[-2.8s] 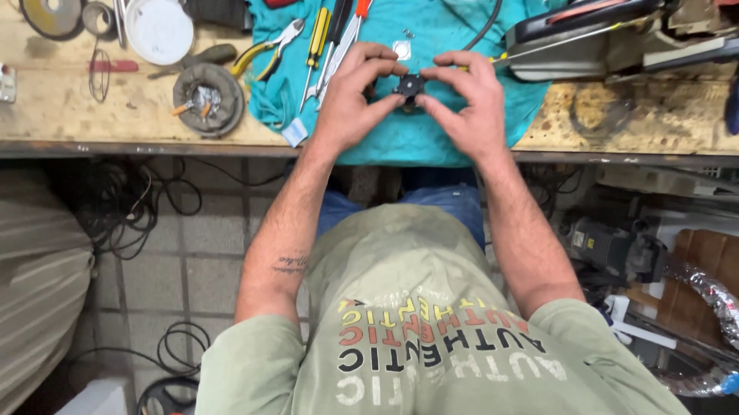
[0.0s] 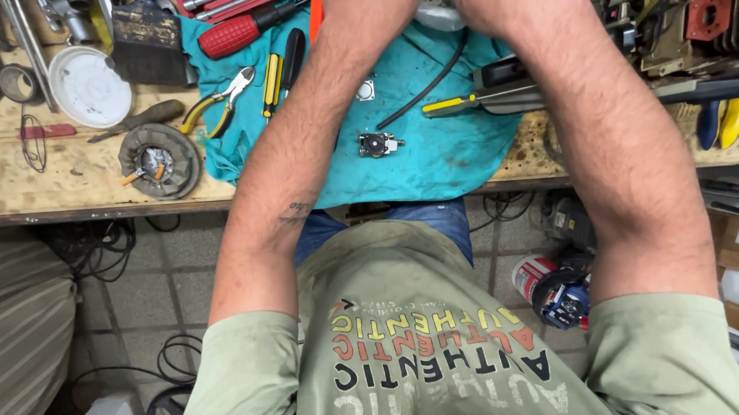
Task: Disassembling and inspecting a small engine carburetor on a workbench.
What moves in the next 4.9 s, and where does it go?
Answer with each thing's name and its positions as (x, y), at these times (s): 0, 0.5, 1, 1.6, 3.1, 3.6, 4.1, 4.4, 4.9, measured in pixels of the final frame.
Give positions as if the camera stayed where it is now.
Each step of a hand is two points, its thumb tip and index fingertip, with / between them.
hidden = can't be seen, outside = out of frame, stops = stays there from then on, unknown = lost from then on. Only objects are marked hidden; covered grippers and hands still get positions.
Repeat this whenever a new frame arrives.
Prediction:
small silver carburetor with grey diaphragm: hidden hidden hidden hidden hidden outside (463, 6) (458, 81) (444, 158)
clear plastic bag of parts: (439, 15) outside outside (438, 14) (456, 9) (441, 19) (441, 19) hidden hidden
left hand: (358, 40)/(365, 38) outside outside outside (431, 5)/outside (427, 0)/outside (444, 28)/outside (444, 108)/(448, 75) (430, 182)/(433, 161)

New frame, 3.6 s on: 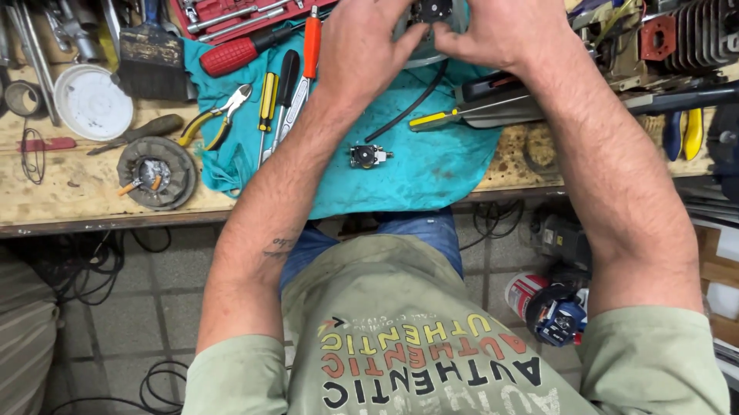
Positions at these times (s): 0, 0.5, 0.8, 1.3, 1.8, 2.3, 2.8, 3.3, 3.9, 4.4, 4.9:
small silver carburetor with grey diaphragm: (434, 8) (449, 39) (446, 105) (435, 176) (392, 172) (389, 180) (397, 187) (400, 192) (405, 194) (407, 197) (402, 189)
left hand: (418, 31)/outside (432, 57)/(427, 24) (433, 130)/(435, 101) (423, 198)/(424, 179) (389, 192)/(377, 179) (379, 201)/(378, 182) (387, 210)/(389, 189) (392, 213)/(394, 194) (397, 216)/(399, 197) (397, 218)/(401, 201) (393, 209)/(395, 187)

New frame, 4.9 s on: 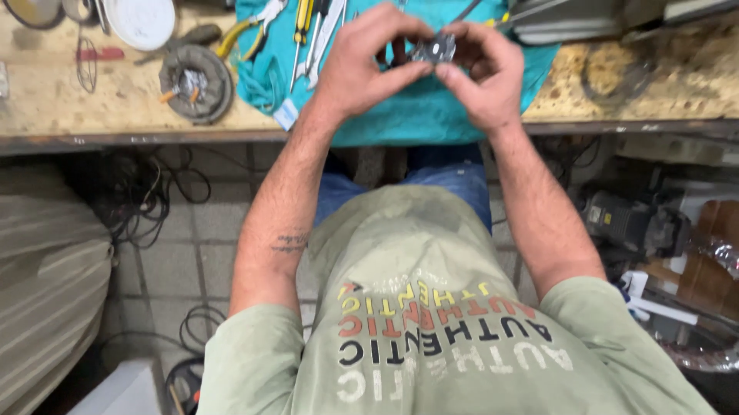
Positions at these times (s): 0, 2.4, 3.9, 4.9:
right hand: (442, 70)/(450, 30) (443, 76)/(455, 40) stops

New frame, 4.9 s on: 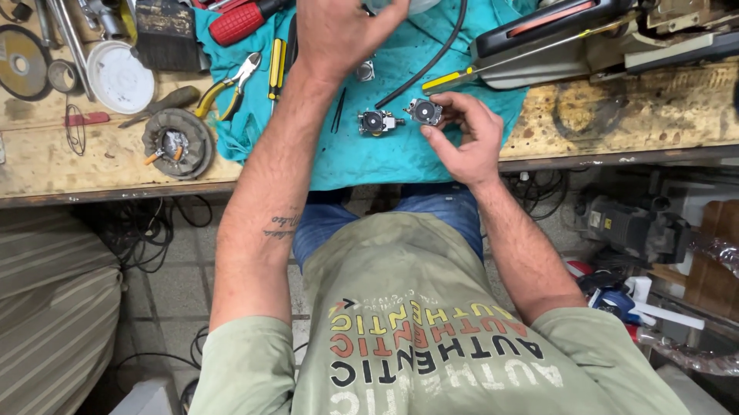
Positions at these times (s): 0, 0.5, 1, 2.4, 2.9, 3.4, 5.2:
clear plastic bag of parts: hidden hidden (404, 10) (405, 8) outside outside hidden

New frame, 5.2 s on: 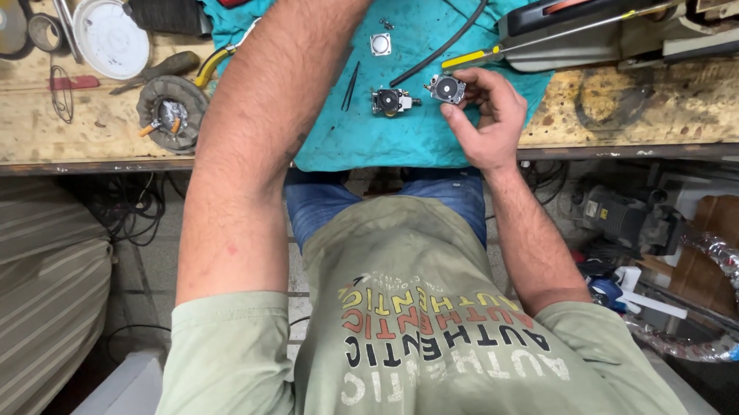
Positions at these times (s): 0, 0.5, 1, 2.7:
right hand: (448, 109)/(460, 75) (447, 110)/(458, 77) (450, 112)/(462, 80) outside

